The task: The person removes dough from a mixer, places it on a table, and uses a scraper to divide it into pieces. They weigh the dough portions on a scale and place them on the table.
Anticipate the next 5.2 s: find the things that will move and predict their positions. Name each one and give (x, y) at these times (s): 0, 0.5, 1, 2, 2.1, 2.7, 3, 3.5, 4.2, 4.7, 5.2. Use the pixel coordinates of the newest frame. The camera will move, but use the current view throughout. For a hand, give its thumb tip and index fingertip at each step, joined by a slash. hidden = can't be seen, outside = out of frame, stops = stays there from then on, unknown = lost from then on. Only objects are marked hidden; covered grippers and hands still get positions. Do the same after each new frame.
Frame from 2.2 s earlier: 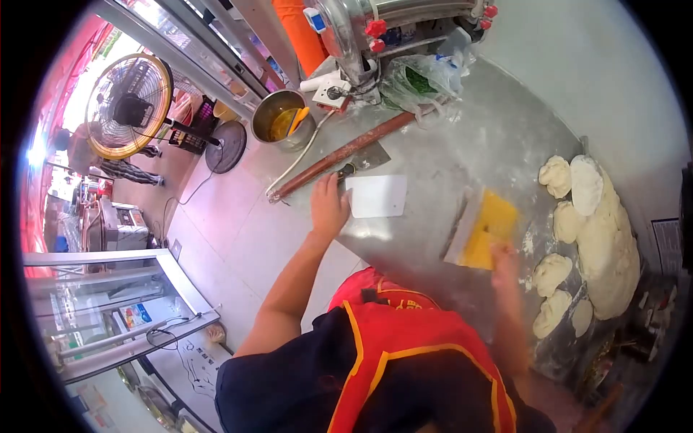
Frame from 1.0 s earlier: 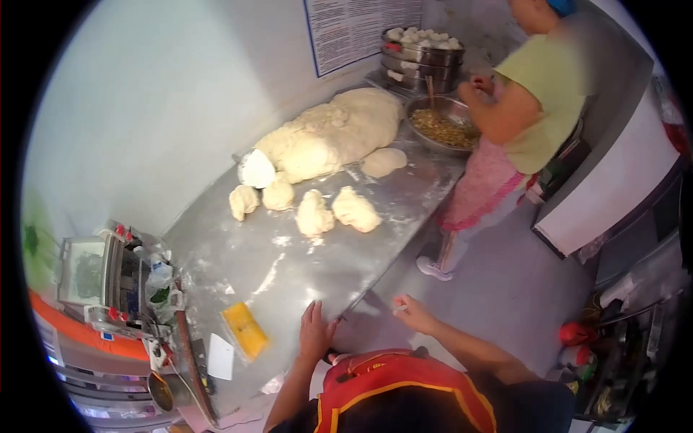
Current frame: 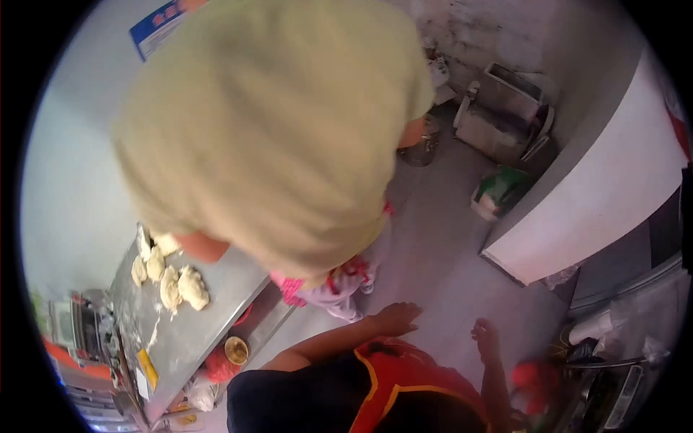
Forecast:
cleaver with wooden handle: hidden hidden hidden hidden hidden (244, 128) (243, 125) (223, 117) (325, 19) (462, 59) (515, 117)
left hand: (414, 327)/(421, 310) (450, 217)/(443, 206) (420, 151)/(410, 144) (263, 132)/(266, 129) (258, 125)/(261, 125) (252, 124)/(253, 128) (250, 121)/(251, 128) (230, 120)/(233, 120) (346, 32)/(352, 36) (447, 64)/(454, 70) (460, 104)/(457, 108)
right hand: (476, 327)/(475, 323) (487, 213)/(485, 210) (439, 145)/(436, 148) (384, 99)/(383, 101) (368, 97)/(367, 99) (310, 95)/(310, 97) (278, 98)/(277, 100) (240, 107)/(238, 110) (394, 82)/(391, 85) (452, 66)/(447, 67) (514, 121)/(511, 121)

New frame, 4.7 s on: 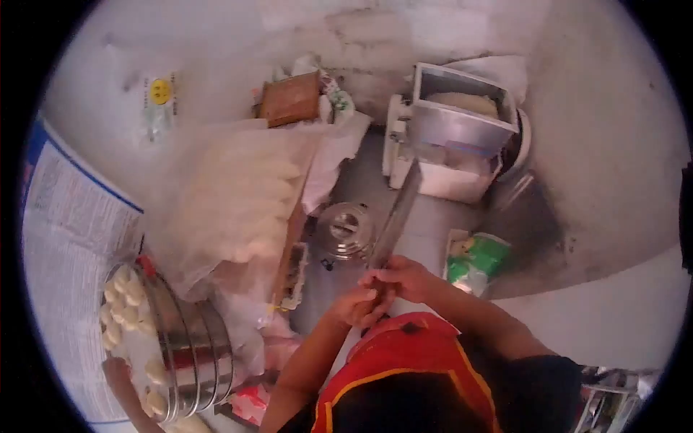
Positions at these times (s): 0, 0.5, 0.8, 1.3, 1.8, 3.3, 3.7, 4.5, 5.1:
cleaver with wooden handle: (397, 216) (503, 219) (507, 223) (525, 199) (501, 102) (476, 135) (479, 109) (479, 108) (471, 105)
left hand: (369, 291)/(390, 286) (400, 224)/(397, 231) (388, 184)/(392, 191) (387, 134)/(393, 137) (383, 139)/(387, 143) (458, 111)/(453, 104) (472, 111)/(476, 101) (470, 108)/(473, 101) (458, 110)/(457, 106)
right hand: (379, 272)/(368, 272) (504, 233)/(500, 239) (509, 234)/(508, 238) (509, 209)/(509, 214) (503, 104)/(505, 109) (472, 138)/(473, 136) (478, 108)/(478, 109) (477, 111)/(478, 112) (470, 101)/(472, 102)

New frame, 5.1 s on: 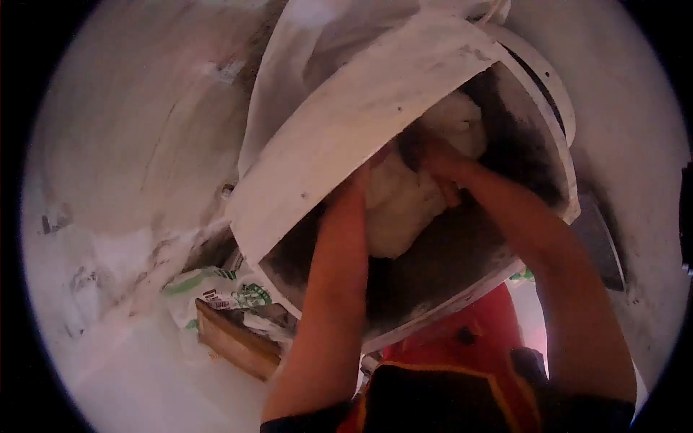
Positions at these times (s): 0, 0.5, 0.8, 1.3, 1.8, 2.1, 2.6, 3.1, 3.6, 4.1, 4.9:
cleaver with wooden handle: (412, 146) (406, 161) (404, 172) (410, 150) (395, 166) (379, 186) (383, 186) (392, 215) (410, 195) (373, 181) (389, 203)
large rough chunk of dough: (392, 208) (386, 206) (380, 214) (385, 210) (382, 213) (363, 224) (364, 223) (375, 243) (373, 228) (371, 247) (372, 244)
left hand: (380, 143)/(363, 124) (396, 196)/(374, 161) (383, 190)/(376, 167) (369, 189)/(344, 170) (355, 158)/(337, 142) (341, 207)/(318, 198) (319, 181)/(298, 165) (362, 247)/(353, 236) (346, 180)/(324, 173) (371, 228)/(348, 214) (351, 264)/(351, 255)
right hand: (405, 147)/(401, 123) (415, 188)/(411, 183) (413, 193)/(409, 198) (412, 170)/(409, 157) (395, 170)/(389, 153) (374, 184)/(366, 172) (375, 187)/(366, 177) (414, 238)/(395, 223) (444, 218)/(433, 204) (365, 182)/(358, 176) (382, 212)/(373, 203)

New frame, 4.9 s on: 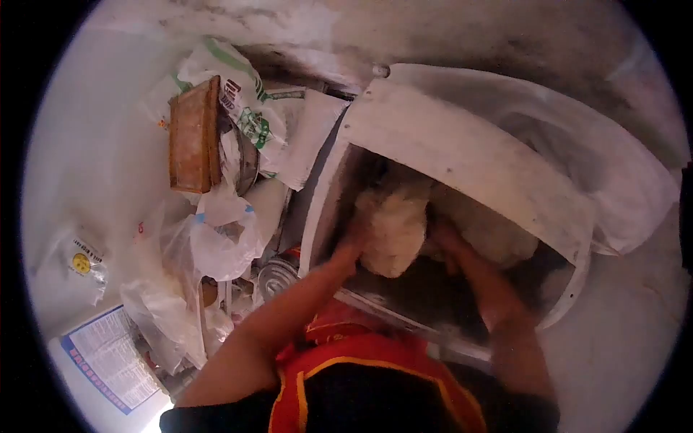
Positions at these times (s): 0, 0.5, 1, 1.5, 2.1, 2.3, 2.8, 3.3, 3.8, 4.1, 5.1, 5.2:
cleaver with wooden handle: (431, 220) hidden hidden hidden hidden hidden hidden hidden hidden hidden (222, 384) (209, 383)
large rough chunk of dough: (394, 225) (429, 223) (413, 215) (452, 275) outside outside outside outside outside outside (206, 398) (194, 393)
left hand: (377, 222)/(377, 213) (444, 198)/(444, 196) (391, 192)/(388, 186) (433, 269)/(436, 247) outside outside outside outside outside outside (200, 411)/(201, 404) (188, 404)/(188, 398)
right hand: (423, 219)/(422, 205) (442, 206)/(438, 198) (432, 220)/(430, 215) (482, 275)/(475, 268) outside outside outside outside outside (333, 431)/(334, 431) (208, 387)/(205, 382) (196, 384)/(192, 379)

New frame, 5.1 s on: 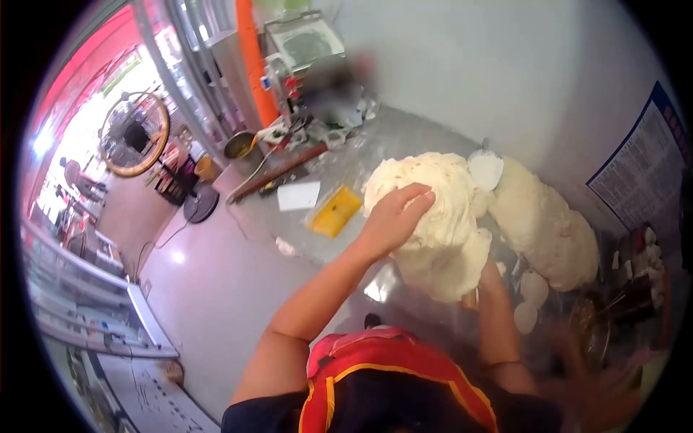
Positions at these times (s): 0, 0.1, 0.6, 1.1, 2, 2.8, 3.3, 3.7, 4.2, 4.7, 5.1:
cleaver with wooden handle: (470, 298) (455, 215) (402, 105) (405, 86) (461, 157) (444, 105) (405, 95) (392, 82) (383, 154) (393, 158) (417, 188)
large rough chunk of dough: (433, 220) (431, 166) (402, 132) (396, 117) (414, 138) (412, 131) (398, 127) (406, 130) (397, 126) (412, 141) (410, 140)
left hand: (427, 197)/(429, 197) (425, 143)/(428, 146) (390, 135)/(391, 133) (407, 153)/(408, 131) (449, 139)/(450, 127) (423, 142)/(427, 139) (397, 158)/(402, 139) (401, 152)/(406, 138) (375, 115)/(390, 123) (398, 150)/(405, 138) (395, 167)/(406, 151)
right hand: (453, 239)/(452, 226) (451, 194)/(452, 182) (413, 150)/(419, 151) (444, 147)/(448, 146) (457, 210)/(454, 212) (450, 168)/(451, 168) (424, 141)/(427, 144) (435, 143)/(437, 146) (396, 207)/(399, 213) (403, 214)/(404, 219) (421, 244)/(422, 248)

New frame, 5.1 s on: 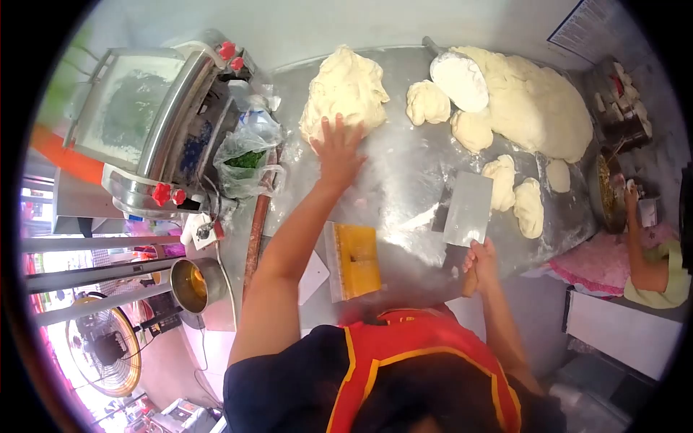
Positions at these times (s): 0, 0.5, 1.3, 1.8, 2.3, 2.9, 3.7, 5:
yellow dough scraper: (353, 261) (353, 261) (353, 261) (353, 261) (353, 261) (353, 261) (341, 269) (344, 205)
cleaver with wooden handle: (468, 212) (483, 229) (517, 249) (488, 241) (460, 250) (395, 267) (395, 267) hidden
left hand: (356, 152)/(359, 122) (309, 118)/(331, 108) (435, 242)/(429, 215) (397, 198)/(428, 199) (382, 194)/(411, 183) (337, 161)/(366, 159) (310, 155)/(341, 153) (322, 171)/(348, 152)
right hand: (472, 240)/(475, 243) (479, 247)/(482, 250) (497, 265)/(500, 270) (484, 248)/(482, 251) (410, 168)/(400, 174) (378, 139)/(377, 147) (358, 271)/(337, 268) (370, 210)/(361, 196)

